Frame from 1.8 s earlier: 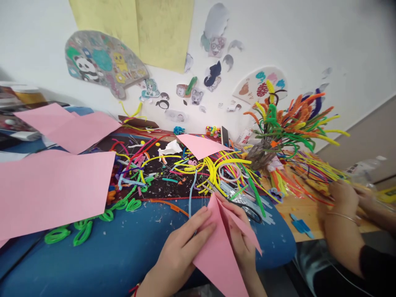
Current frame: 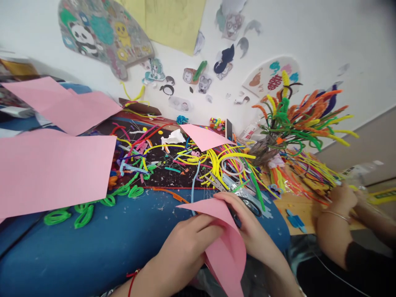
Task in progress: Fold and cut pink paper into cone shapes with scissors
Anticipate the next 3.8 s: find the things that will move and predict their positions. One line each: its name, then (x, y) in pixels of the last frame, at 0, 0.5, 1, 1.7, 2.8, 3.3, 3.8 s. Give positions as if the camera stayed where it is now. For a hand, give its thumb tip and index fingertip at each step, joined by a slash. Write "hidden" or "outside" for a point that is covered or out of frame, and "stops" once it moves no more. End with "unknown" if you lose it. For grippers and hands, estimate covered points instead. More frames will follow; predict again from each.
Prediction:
folded pink paper: (226, 239) (219, 241) (205, 236) (194, 215) (202, 215) (200, 220) (198, 219)
left hand: (210, 232)/(227, 234) (196, 231)/(225, 223) (191, 217)/(205, 214) (190, 203)/(187, 196) (169, 206)/(178, 201) (195, 223)/(192, 220) (189, 217)/(191, 213)
right hand: (224, 219)/(216, 198) (215, 214)/(208, 202) (218, 214)/(212, 216) (218, 214)/(218, 210) (232, 200)/(232, 199) (232, 204)/(230, 204) (228, 195)/(224, 196)

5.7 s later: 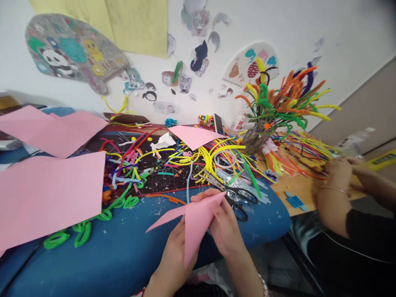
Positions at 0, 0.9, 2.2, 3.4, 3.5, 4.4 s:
folded pink paper: (195, 221) (211, 245) (207, 222) (202, 219) (196, 218) (185, 227)
left hand: (196, 235)/(204, 225) (208, 241)/(213, 214) (193, 238)/(202, 234) (194, 231)/(194, 251) (195, 234)/(195, 250) (186, 244)/(190, 238)
right hand: (213, 201)/(207, 194) (211, 194)/(206, 215) (209, 205)/(210, 193) (208, 222)/(207, 214) (203, 232)/(197, 227) (201, 231)/(195, 231)

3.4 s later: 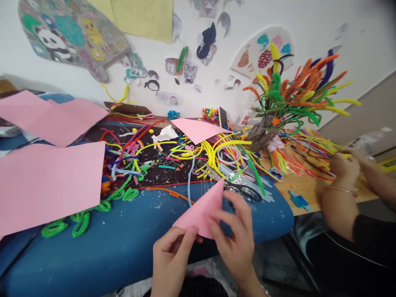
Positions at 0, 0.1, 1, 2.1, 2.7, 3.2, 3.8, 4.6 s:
folded pink paper: (203, 214) (197, 214) (185, 222) (186, 227) (186, 226) (180, 227) (183, 212) (185, 215)
left hand: (194, 227)/(193, 247) (195, 230)/(195, 246) (185, 239)/(190, 233) (181, 244)/(185, 238) (180, 244)/(184, 239) (175, 249)/(183, 252) (183, 246)/(190, 240) (186, 242)/(190, 239)
right hand: (209, 218)/(208, 210) (204, 228)/(197, 223) (202, 228)/(196, 228) (209, 219)/(202, 223) (212, 217)/(207, 218) (194, 225)/(190, 226) (189, 225)/(182, 227) (193, 219)/(189, 220)

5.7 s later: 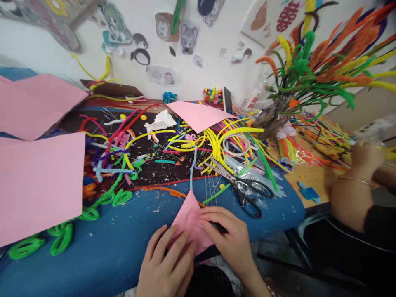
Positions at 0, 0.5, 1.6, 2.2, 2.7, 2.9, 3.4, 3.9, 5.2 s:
left hand: (192, 251)/(197, 247) (197, 246)/(199, 229) (197, 246)/(200, 230) (198, 247)/(199, 231) (198, 245)/(199, 233) (198, 245)/(199, 232) (200, 249)/(198, 231) (199, 246)/(197, 232) (200, 246)/(198, 229)
right hand: (204, 220)/(199, 221) (205, 217)/(200, 219) (211, 210)/(205, 210) (214, 210)/(209, 211) (216, 211)/(212, 211) (216, 214)/(211, 213) (203, 238)/(203, 210) (194, 219)/(197, 222) (207, 210)/(206, 218)

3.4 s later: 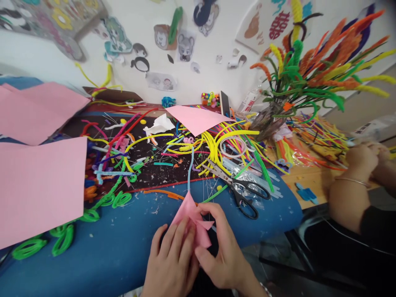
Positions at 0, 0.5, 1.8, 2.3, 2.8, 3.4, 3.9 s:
right hand: (199, 237)/(198, 211) (191, 220)/(194, 223) (203, 211)/(202, 218) (205, 209)/(205, 216) (208, 208)/(209, 216) (209, 209)/(205, 208) (193, 196)/(193, 199)

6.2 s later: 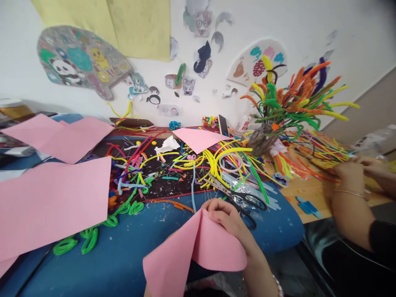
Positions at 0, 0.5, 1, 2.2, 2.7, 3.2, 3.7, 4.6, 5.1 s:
folded pink paper: (189, 247) (188, 242) (188, 237) (196, 240) (212, 242) (214, 226) (232, 223) (222, 227) (221, 223)
right hand: (209, 215)/(213, 219) (219, 192)/(209, 217) (205, 229)/(200, 214) (204, 242)/(199, 216) (224, 232)/(216, 208) (234, 219)/(227, 198) (215, 218)/(217, 199) (218, 221)/(219, 202) (228, 210)/(230, 199)

